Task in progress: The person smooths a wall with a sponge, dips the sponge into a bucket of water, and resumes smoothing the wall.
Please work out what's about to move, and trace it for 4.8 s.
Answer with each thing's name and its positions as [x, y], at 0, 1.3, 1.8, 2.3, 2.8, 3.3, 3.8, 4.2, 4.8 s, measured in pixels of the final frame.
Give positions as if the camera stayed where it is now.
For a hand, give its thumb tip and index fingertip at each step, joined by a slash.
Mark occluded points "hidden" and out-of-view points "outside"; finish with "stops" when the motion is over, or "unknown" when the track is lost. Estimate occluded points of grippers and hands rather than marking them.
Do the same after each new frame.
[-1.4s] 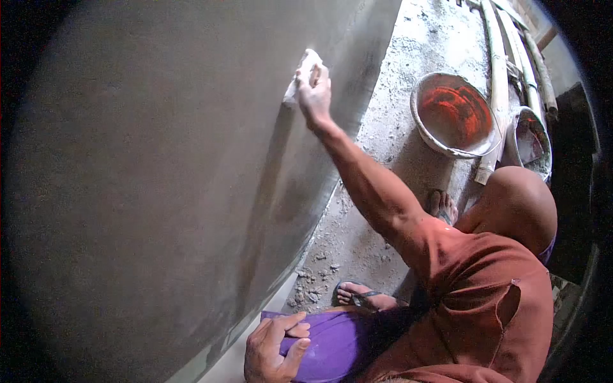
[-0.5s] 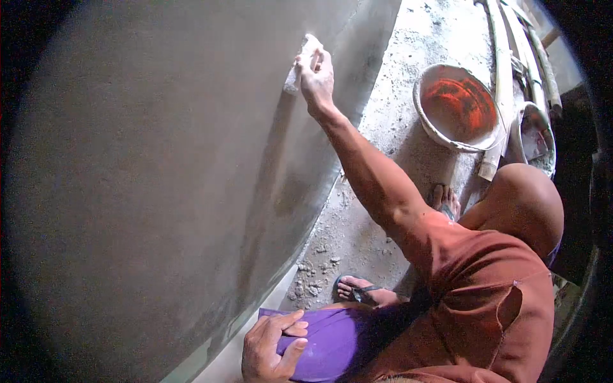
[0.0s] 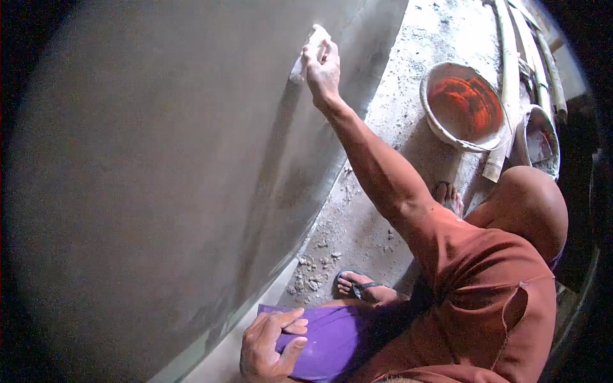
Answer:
white rectangular sponge: [306, 53] [264, 153] [300, 102] [298, 95] [295, 100] [298, 110] [291, 91] [311, 86] [285, 111]
left hand: [312, 336]/[298, 311] [312, 334]/[299, 306] [301, 349]/[287, 323] [303, 350]/[288, 323] [310, 343]/[292, 314] [310, 339]/[292, 311] [310, 337]/[293, 310] [310, 341]/[291, 313] [299, 337]/[289, 313]
right hand: [304, 46]/[320, 38] [253, 172]/[272, 148] [300, 101]/[315, 91] [297, 95]/[314, 82] [292, 101]/[309, 89] [299, 107]/[314, 100] [285, 94]/[305, 82] [313, 83]/[323, 76] [278, 123]/[297, 103]

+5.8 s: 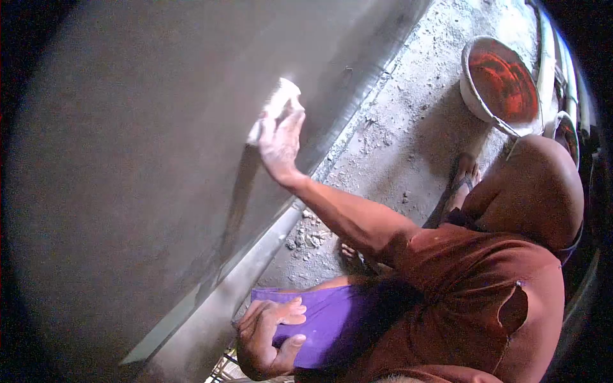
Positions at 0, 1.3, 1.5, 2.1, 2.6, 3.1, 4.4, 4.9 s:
white rectangular sponge: [272, 109] [303, 67] [275, 100] [257, 112] [231, 125] [199, 127] [341, 6] [327, 13]
left hand: [307, 338]/[294, 301] [322, 327]/[305, 293] [327, 317]/[308, 283] [324, 319]/[305, 285] [328, 326]/[311, 289] [319, 324]/[305, 287] [315, 331]/[300, 294] [320, 317]/[304, 282]
right hand: [262, 117]/[288, 97] [300, 73]/[322, 58] [265, 119]/[287, 90] [262, 132]/[266, 107] [231, 155]/[227, 133] [222, 146]/[209, 135] [338, 7]/[359, 1] [313, 32]/[333, 10]

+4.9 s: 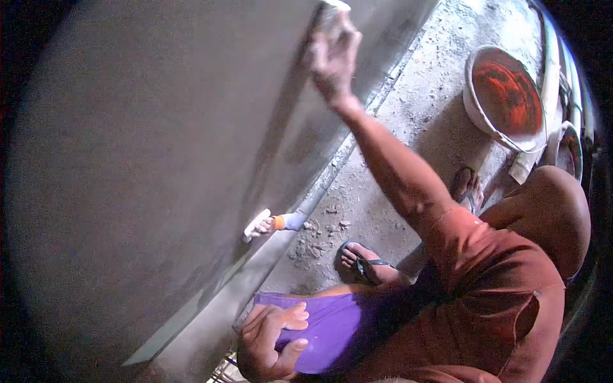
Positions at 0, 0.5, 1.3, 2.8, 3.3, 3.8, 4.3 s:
white rectangular sponge: [326, 24] [221, 141] [235, 174] [299, 108] [306, 90] [304, 93] [310, 74]
left hand: [313, 340]/[299, 305] [310, 332]/[296, 300] [300, 347]/[291, 314] [296, 349]/[290, 312] [306, 347]/[292, 307] [320, 342]/[297, 297] [328, 330]/[305, 286]
right hand: [311, 44]/[332, 21] [222, 167]/[232, 138] [227, 189]/[252, 161] [296, 109]/[317, 99] [307, 88]/[327, 77] [302, 95]/[323, 79] [307, 75]/[329, 57]

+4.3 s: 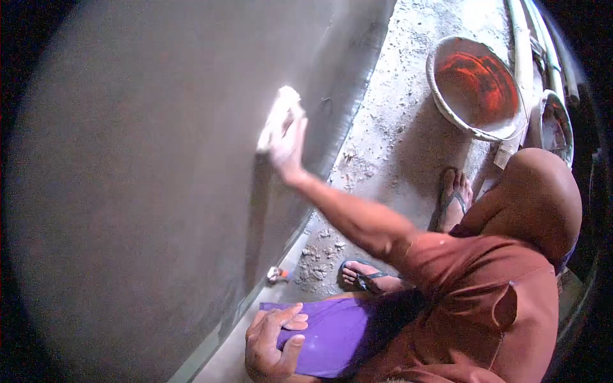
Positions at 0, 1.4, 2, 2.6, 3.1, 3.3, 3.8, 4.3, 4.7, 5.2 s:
white rectangular sponge: [277, 118] [290, 130] [274, 91] [320, 53] [324, 48] [305, 71] [309, 70] [320, 50] [310, 55] [321, 44]
left hand: [305, 339]/[293, 306] [319, 295]/[303, 270] [325, 297]/[306, 271] [313, 294]/[300, 274] [308, 285]/[295, 270] [323, 272]/[306, 258] [319, 265]/[306, 254] [318, 265]/[304, 254] [318, 272]/[305, 258] [319, 264]/[306, 255]
right hand: [274, 120]/[292, 97] [288, 131]/[304, 117] [270, 110]/[288, 82] [317, 51]/[328, 43] [326, 45]/[336, 37] [302, 74]/[317, 54] [304, 77]/[321, 59] [317, 54]/[330, 39] [307, 62]/[320, 44] [318, 45]/[332, 34]

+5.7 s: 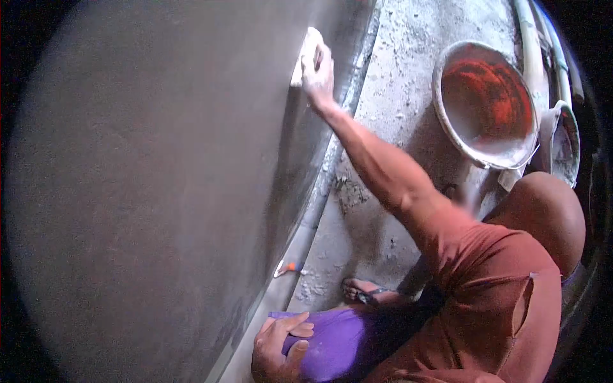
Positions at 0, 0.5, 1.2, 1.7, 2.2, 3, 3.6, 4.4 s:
white rectangular sponge: [306, 56] [306, 52] [307, 55] [310, 43] [304, 52] [310, 55] [295, 53] [292, 64]
left hand: [307, 340]/[297, 312] [310, 334]/[303, 310] [319, 330]/[306, 305] [313, 324]/[296, 302] [312, 322]/[302, 297] [313, 334]/[304, 307] [316, 336]/[308, 309] [319, 323]/[304, 299]
right hand: [305, 55]/[317, 42] [303, 52]/[317, 39] [305, 55]/[322, 38] [306, 42]/[322, 29] [301, 52]/[318, 38] [307, 53]/[322, 40] [291, 58]/[307, 34] [289, 70]/[307, 45]

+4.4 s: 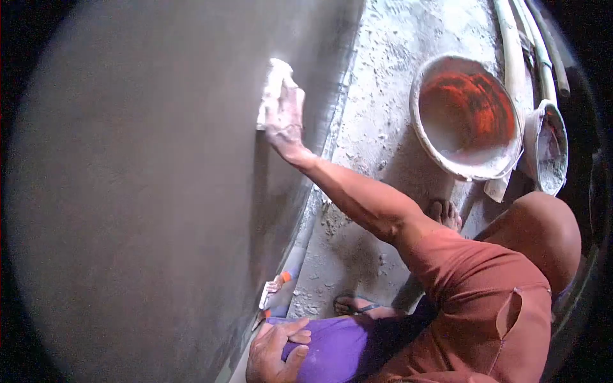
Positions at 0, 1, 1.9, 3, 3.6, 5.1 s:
white rectangular sponge: [273, 92] [284, 66] [423, 4] [458, 115] [469, 104] [513, 24]
cement-stained orange water bucket: [466, 117] [466, 117] [466, 117] [466, 117] [466, 117] [474, 28]
left hand: [307, 341]/[293, 319] [302, 372]/[292, 345] outside/[332, 380] outside/[315, 373] [318, 312]/[311, 290] [452, 34]/[442, 47]
right hand: [270, 98]/[287, 72] [278, 70]/[292, 53] outside [469, 134]/[460, 101] [475, 109]/[463, 96] [526, 31]/[513, 13]

